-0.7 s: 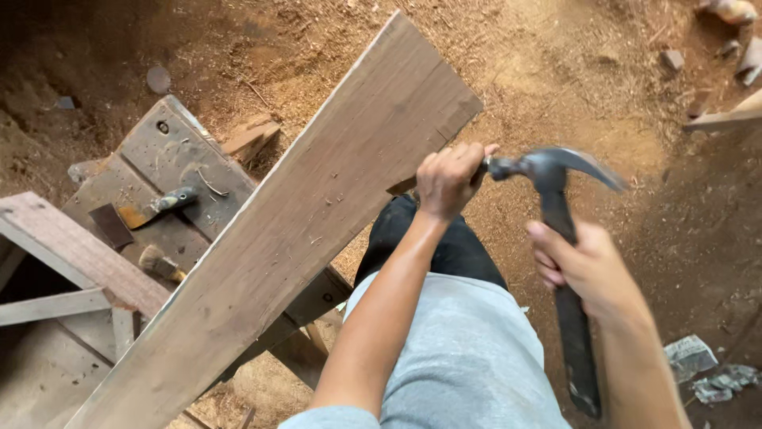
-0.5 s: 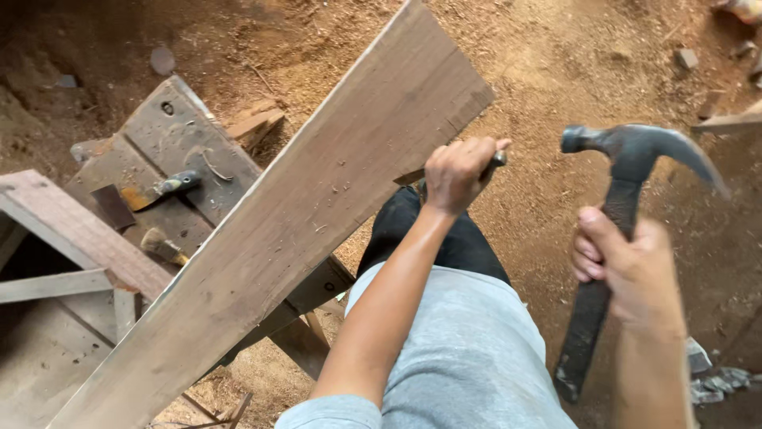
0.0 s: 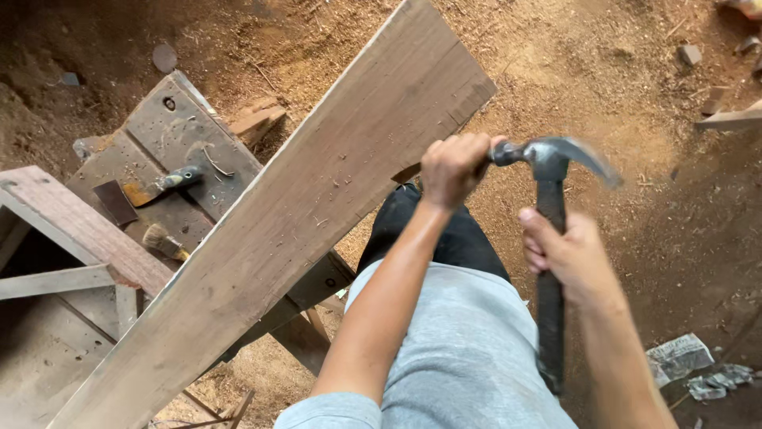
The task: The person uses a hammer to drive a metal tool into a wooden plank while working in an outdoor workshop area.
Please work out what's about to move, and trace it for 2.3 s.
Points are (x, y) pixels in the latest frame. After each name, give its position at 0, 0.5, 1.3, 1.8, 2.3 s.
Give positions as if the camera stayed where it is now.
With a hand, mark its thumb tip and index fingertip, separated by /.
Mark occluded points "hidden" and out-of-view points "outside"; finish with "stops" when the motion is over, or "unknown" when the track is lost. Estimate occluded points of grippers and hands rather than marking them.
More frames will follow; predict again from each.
claw hammer with black handle: (551, 232) (579, 245) (580, 250) (620, 234) (595, 231)
right hand: (539, 219)/(551, 236) (558, 219)/(572, 241) (560, 225)/(571, 246) (580, 224)/(585, 243) (564, 217)/(577, 236)

